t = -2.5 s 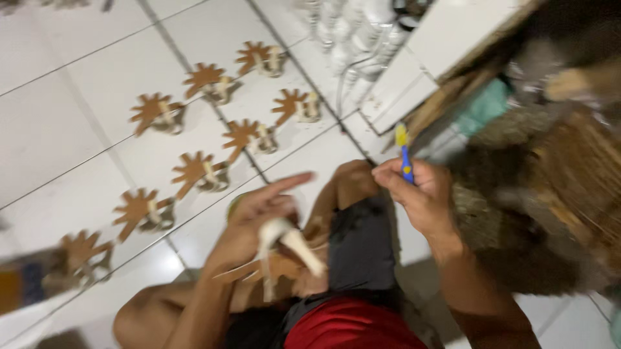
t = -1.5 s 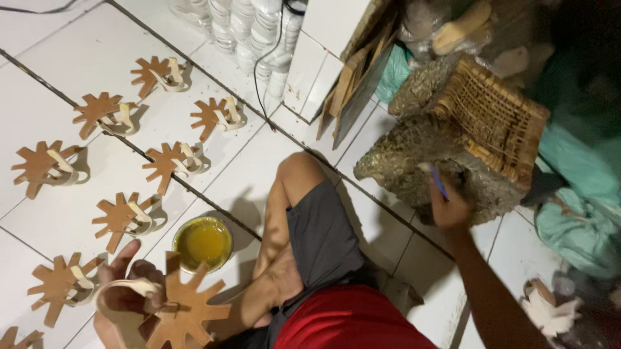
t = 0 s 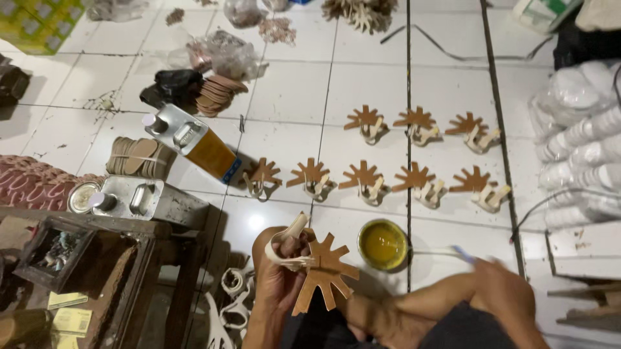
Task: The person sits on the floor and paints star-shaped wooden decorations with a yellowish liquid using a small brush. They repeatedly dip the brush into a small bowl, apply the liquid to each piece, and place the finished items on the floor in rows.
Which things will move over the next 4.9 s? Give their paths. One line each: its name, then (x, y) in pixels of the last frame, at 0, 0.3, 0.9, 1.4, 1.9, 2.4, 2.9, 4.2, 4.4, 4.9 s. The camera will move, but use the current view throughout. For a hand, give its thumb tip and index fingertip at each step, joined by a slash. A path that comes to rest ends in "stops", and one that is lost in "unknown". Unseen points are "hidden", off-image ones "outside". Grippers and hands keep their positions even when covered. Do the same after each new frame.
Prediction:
blue and yellow toothbrush: (462, 255) (586, 245) (424, 251) (424, 257) (443, 249) (410, 269) (438, 240) (416, 265) (422, 258) (449, 245)
brown star-shaped piece with cream strap: (315, 266) (385, 274) (384, 296) (385, 307) (366, 284) (375, 297) (362, 264) (361, 282) (363, 281) (375, 275)
left hand: (286, 239)/(293, 231) (370, 236)/(375, 227) (387, 253)/(392, 241) (390, 258)/(396, 246) (367, 282)/(375, 263) (371, 294)/(386, 274) (359, 287)/(368, 257) (358, 292)/(367, 266) (360, 293)/(370, 267) (371, 282)/(376, 259)
right hand: (474, 266)/(474, 261) (568, 271)/(564, 261) (442, 270)/(439, 251) (443, 271)/(439, 254) (458, 271)/(452, 252) (433, 280)/(425, 264) (452, 260)/(450, 247) (434, 278)/(427, 263) (433, 272)/(427, 258) (445, 270)/(435, 255)

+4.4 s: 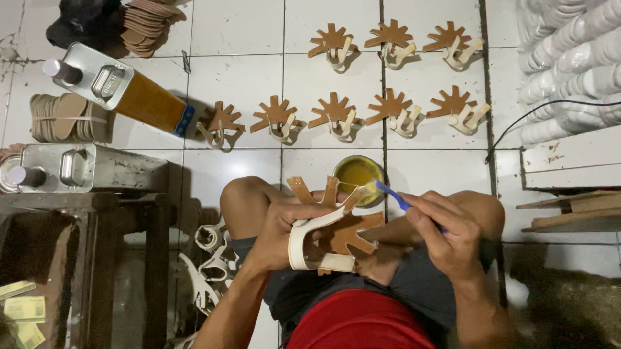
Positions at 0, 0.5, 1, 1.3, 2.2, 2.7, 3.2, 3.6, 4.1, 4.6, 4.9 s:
blue and yellow toothbrush: (394, 196) (424, 177) (425, 148) (408, 155) (393, 186) (382, 190) (384, 185) (391, 193) (359, 185) (495, 163) (404, 173)
brown star-shaped piece with cream strap: (332, 229) (347, 218) (366, 191) (344, 213) (314, 207) (322, 220) (328, 220) (320, 221) (309, 207) (307, 199) (315, 196)
left hand: (329, 242)/(339, 212) (342, 226)/(346, 202) (328, 213)/(338, 201) (352, 225)/(353, 209) (328, 213)/(333, 195) (332, 223)/(338, 196) (338, 225)/(343, 195) (331, 224)/(340, 195) (317, 215)/(317, 187) (319, 200)/(315, 167) (326, 199)/(321, 160)
right hand: (406, 209)/(400, 196) (419, 203)/(409, 189) (399, 171)/(399, 165) (408, 180)/(400, 168) (409, 208)/(402, 187) (406, 206)/(396, 191) (409, 207)/(398, 192) (407, 213)/(396, 196) (368, 190)/(365, 183) (481, 176)/(481, 166) (420, 198)/(414, 182)

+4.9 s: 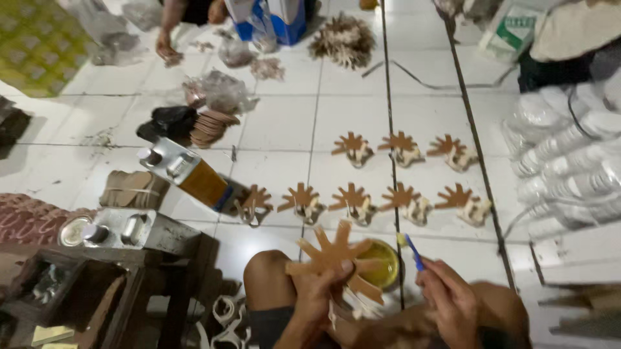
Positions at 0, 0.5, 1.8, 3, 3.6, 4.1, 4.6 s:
blue and yellow toothbrush: (413, 252) (392, 252) (401, 257) (414, 259) (478, 249) (416, 241) (389, 263)
brown star-shaped piece with cream strap: (335, 264) (338, 268) (338, 261) (333, 242) (315, 257) (302, 245) (299, 228)
left hand: (345, 265)/(341, 233) (346, 268)/(352, 260) (347, 261)/(356, 265) (346, 242)/(364, 257) (325, 257)/(337, 254) (326, 257)/(321, 246) (337, 243)/(331, 251)
right hand: (430, 277)/(423, 261) (409, 272)/(404, 255) (422, 280)/(415, 261) (425, 281)/(420, 264) (479, 259)/(472, 245) (429, 268)/(422, 251) (411, 284)/(403, 267)

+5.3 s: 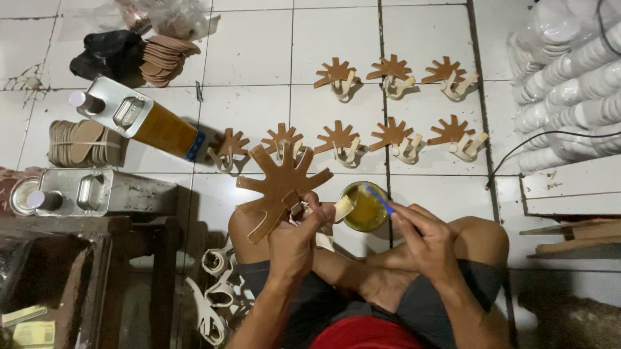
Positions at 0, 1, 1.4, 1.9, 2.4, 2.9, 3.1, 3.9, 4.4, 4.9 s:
blue and yellow toothbrush: (380, 200) (424, 204) (422, 202) (418, 202) (414, 192) (414, 191) (414, 194) (413, 190) (416, 193) (398, 213)
brown star-shaped piece with cream strap: (287, 190) (275, 95) (277, 95) (286, 83) stops
brown star-shaped piece with cream strap: (207, 314) hidden hidden hidden hidden (195, 298) (174, 296) (197, 321) (191, 305) (199, 272)
left hand: (318, 210)/(316, 212) (265, 95)/(272, 91) (266, 102)/(272, 105) (285, 89)/(291, 90) (225, 183)/(225, 177) (217, 291)/(216, 282) (200, 296)/(206, 286) (213, 323)/(212, 312) (202, 289)/(191, 280) (209, 252)/(195, 244)
right hand: (397, 221)/(393, 205) (439, 202)/(439, 199) (428, 193)/(429, 191) (422, 191)/(423, 189) (424, 202)/(422, 197) (421, 205)/(418, 199) (420, 207)/(417, 202) (418, 205)/(415, 202) (421, 207)/(418, 203) (399, 215)/(395, 209)

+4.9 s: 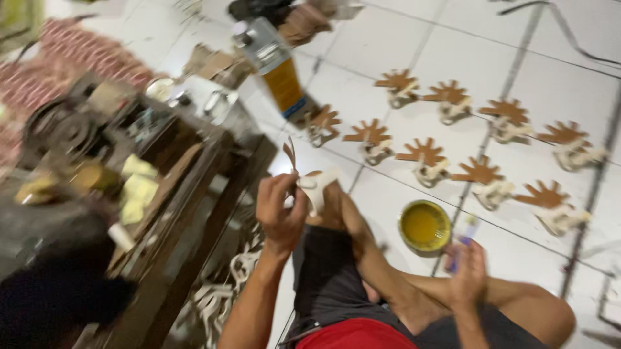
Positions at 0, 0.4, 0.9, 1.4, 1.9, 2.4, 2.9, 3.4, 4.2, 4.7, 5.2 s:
blue and yellow toothbrush: (462, 245) (453, 222) (488, 234) (445, 220) (502, 259) (482, 238) (484, 244) (526, 254) (476, 238) (483, 245) (477, 247)
brown star-shaped piece with cream strap: (310, 189) (418, 202) (438, 220) (383, 215) (394, 228) (427, 266) (425, 272) (442, 245) (431, 264) (429, 255) (424, 258)
left hand: (298, 187)/(294, 174) (413, 216)/(422, 199) (428, 235)/(454, 223) (373, 208)/(378, 192) (393, 195)/(398, 190) (450, 226)/(458, 223) (450, 232)/(459, 226) (434, 249)/(452, 236) (419, 262)/(448, 248) (420, 263)/(449, 240) (421, 261)/(444, 243)
right hand: (463, 247)/(460, 240) (427, 228)/(423, 230) (454, 237)/(451, 234) (448, 234)/(446, 225) (506, 274)/(507, 268) (497, 265)/(497, 248) (500, 262)/(502, 245) (533, 278)/(535, 259) (495, 264)/(493, 251) (503, 270)/(502, 252) (499, 264)/(494, 252)

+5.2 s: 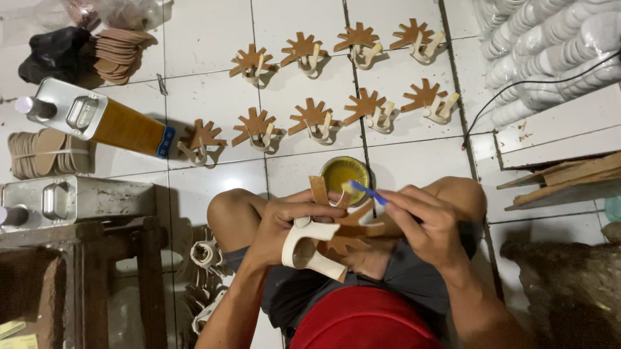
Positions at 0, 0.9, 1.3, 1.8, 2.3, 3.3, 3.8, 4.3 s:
blue and yellow toothbrush: (369, 193) (373, 195) (380, 177) (405, 178) (363, 191) (372, 190) (351, 177) (381, 182)
brown star-shaped piece with cream strap: (328, 235) (323, 227) (324, 232) (345, 216) (329, 230) (316, 228) (296, 227) (287, 224)
left hand: (328, 238)/(336, 211) (325, 238)/(330, 207) (324, 228)/(333, 214) (316, 215)/(326, 198) (327, 230)/(329, 198) (312, 229)/(328, 201) (291, 226)/(299, 212) (295, 226)/(298, 223)
right hand: (392, 197)/(383, 189) (393, 204)/(387, 189) (400, 194)/(392, 184) (381, 198)/(380, 197) (390, 196)/(380, 187) (383, 202)/(374, 190) (364, 188)/(360, 180) (396, 192)/(393, 184)

